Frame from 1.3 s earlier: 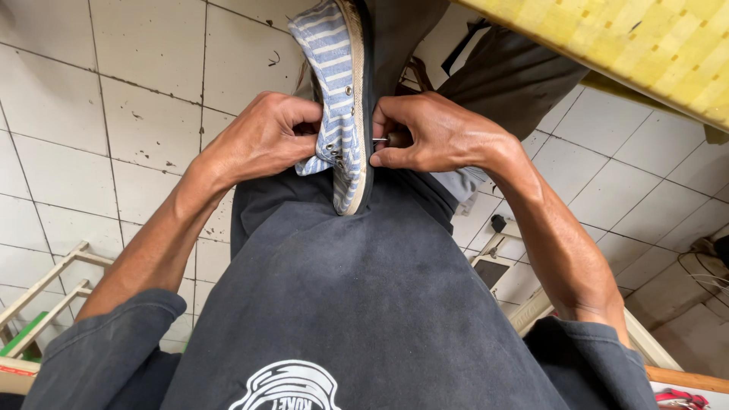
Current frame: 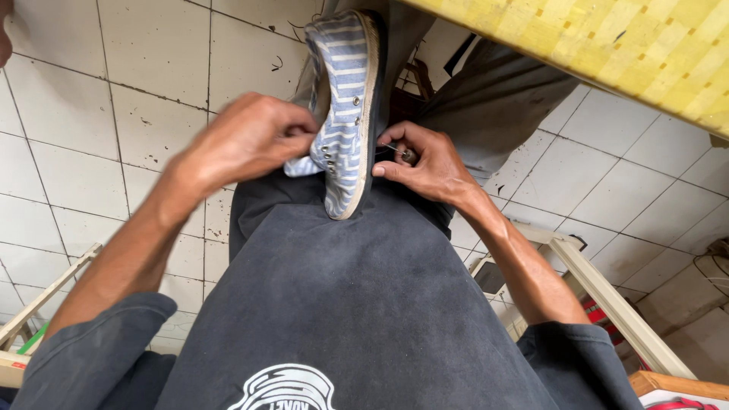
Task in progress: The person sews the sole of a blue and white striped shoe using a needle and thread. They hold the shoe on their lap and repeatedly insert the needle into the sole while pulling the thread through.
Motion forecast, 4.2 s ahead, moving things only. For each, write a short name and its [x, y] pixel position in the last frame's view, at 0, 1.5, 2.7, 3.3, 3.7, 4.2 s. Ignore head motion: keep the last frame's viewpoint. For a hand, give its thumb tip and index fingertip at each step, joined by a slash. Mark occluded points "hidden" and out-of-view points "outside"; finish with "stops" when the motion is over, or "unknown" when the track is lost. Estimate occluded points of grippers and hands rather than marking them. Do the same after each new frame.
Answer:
blue and white striped shoe: [349, 112] [329, 115] stops
sewing awl needle with handle: [400, 151] [387, 162] [380, 180] [372, 159] [375, 168] [373, 157]
left hand: [322, 148]/[314, 153] [320, 114]/[282, 147] [320, 111]/[283, 144] [319, 109]/[284, 144] [321, 108]/[286, 143] [324, 107]/[290, 139]
right hand: [375, 169]/[379, 142] [389, 168]/[383, 143] [384, 185]/[380, 179] [372, 163]/[368, 157] [374, 169]/[371, 164] [376, 161]/[373, 153]

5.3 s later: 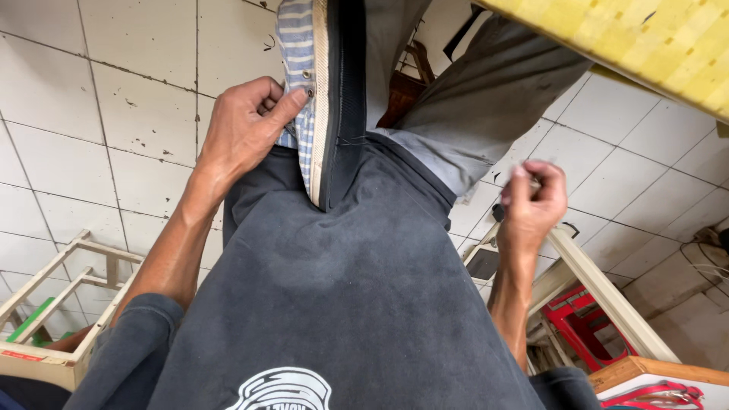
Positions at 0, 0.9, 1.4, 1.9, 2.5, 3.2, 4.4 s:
blue and white striped shoe: [323, 93] [318, 94] [298, 81] [297, 80] [314, 73] [315, 87] [324, 85]
sewing awl needle with handle: [531, 182] [365, 149] [318, 116] [322, 104] [299, 107] [331, 130] [346, 131]
left hand: [307, 97]/[286, 121] [251, 104]/[238, 134] [217, 7]/[226, 29] unknown
right hand: [519, 170]/[527, 168] [359, 154]/[354, 149] [298, 106]/[310, 108] [293, 105]/[303, 104] [300, 91]/[306, 103] [326, 117]/[322, 119] [355, 151]/[346, 126]

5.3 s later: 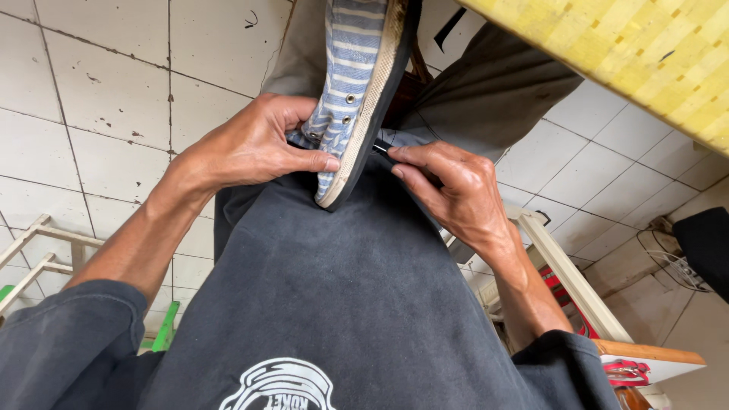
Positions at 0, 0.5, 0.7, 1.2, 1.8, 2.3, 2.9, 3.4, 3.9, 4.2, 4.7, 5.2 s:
blue and white striped shoe: [362, 93] [366, 78] [360, 75] [320, 87] [357, 103] [349, 98] [352, 97] [348, 96] [351, 95] [346, 100] [372, 102] [347, 102]
sewing awl needle with handle: [390, 153] [388, 131] [379, 125] [379, 129] [403, 129] [400, 128] [398, 129] [394, 127] [397, 130] [394, 133] [406, 135] [387, 141]
left hand: [343, 167]/[350, 140] [349, 148]/[350, 127] [348, 142]/[348, 120] [335, 160]/[331, 136] [274, 114]/[265, 111] [246, 106]/[247, 115] [252, 74]/[246, 92] [315, 107]/[320, 105] [342, 132]/[337, 141] [344, 144]/[327, 155] [347, 137]/[335, 150] [333, 149]/[319, 163]
right hand: [396, 165]/[391, 152] [390, 137]/[385, 132] [377, 126]/[372, 122] [363, 127]/[362, 124] [394, 131]/[391, 129] [389, 141]/[389, 130] [393, 148]/[397, 137] [388, 143]/[387, 131] [388, 146]/[387, 133] [384, 150]/[384, 135] [381, 154]/[386, 131] [366, 157]/[373, 148]

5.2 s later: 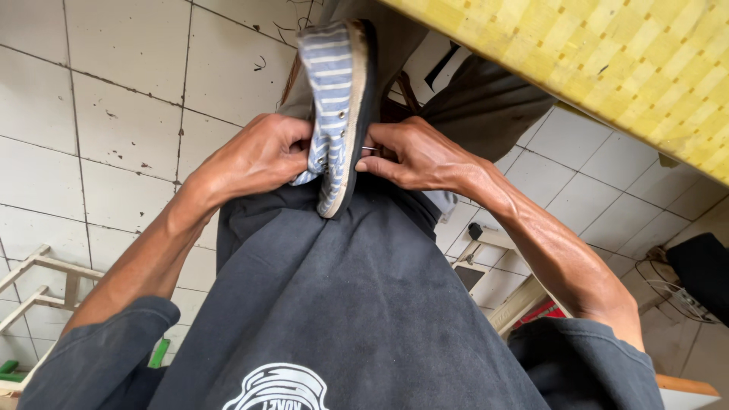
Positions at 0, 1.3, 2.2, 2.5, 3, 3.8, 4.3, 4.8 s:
sewing awl needle with handle: [377, 149] [374, 153] [389, 165] [396, 165] [373, 156] [389, 154] [393, 174] [377, 162]
left hand: [329, 155]/[316, 168] [342, 123]/[310, 140] [333, 106]/[297, 131] [333, 104]/[295, 129] [331, 101]/[297, 127] stops
right hand: [359, 163]/[365, 156] [354, 165]/[364, 134] [386, 177]/[388, 163] [388, 175]/[396, 163] [371, 170]/[376, 159] [387, 163]/[390, 155] [390, 180]/[395, 174] [376, 171]/[380, 167]

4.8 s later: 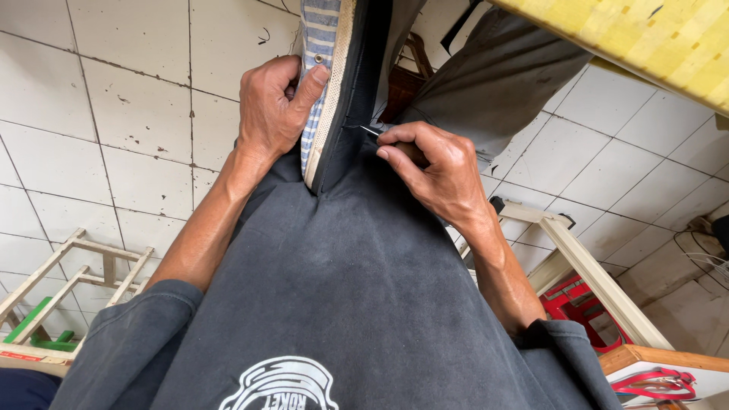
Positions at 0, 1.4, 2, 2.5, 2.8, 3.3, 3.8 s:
sewing awl needle with handle: [383, 138] [382, 134] [383, 134] [405, 143] [561, 204] [452, 147] [373, 141]
right hand: [381, 149]/[385, 144] [379, 141]/[381, 138] [380, 143]/[384, 139] [410, 151]/[421, 145] [585, 187]/[597, 185] [441, 143]/[441, 132] [370, 146]/[363, 146]

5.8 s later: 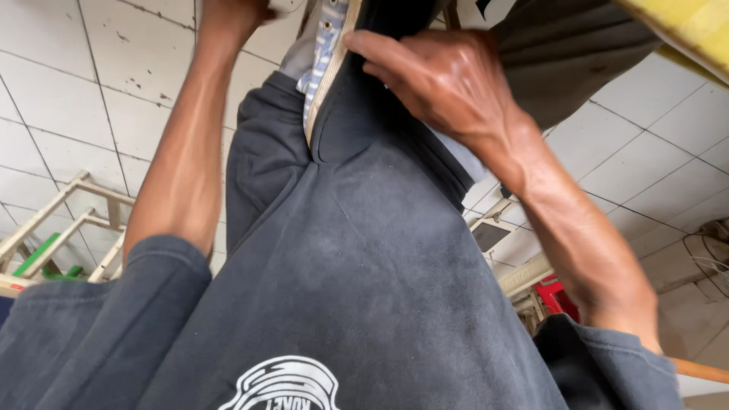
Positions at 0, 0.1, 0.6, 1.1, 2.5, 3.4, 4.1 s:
blue and white striped shoe: [344, 55] [353, 53] [375, 58] [359, 47] [356, 54] stops
sewing awl needle with handle: hidden hidden [433, 100] [597, 140] [376, 74] stops
right hand: [372, 54]/[355, 34] [371, 62]/[372, 38] [416, 91]/[430, 87] [577, 135]/[602, 110] [391, 107]/[383, 73] stops

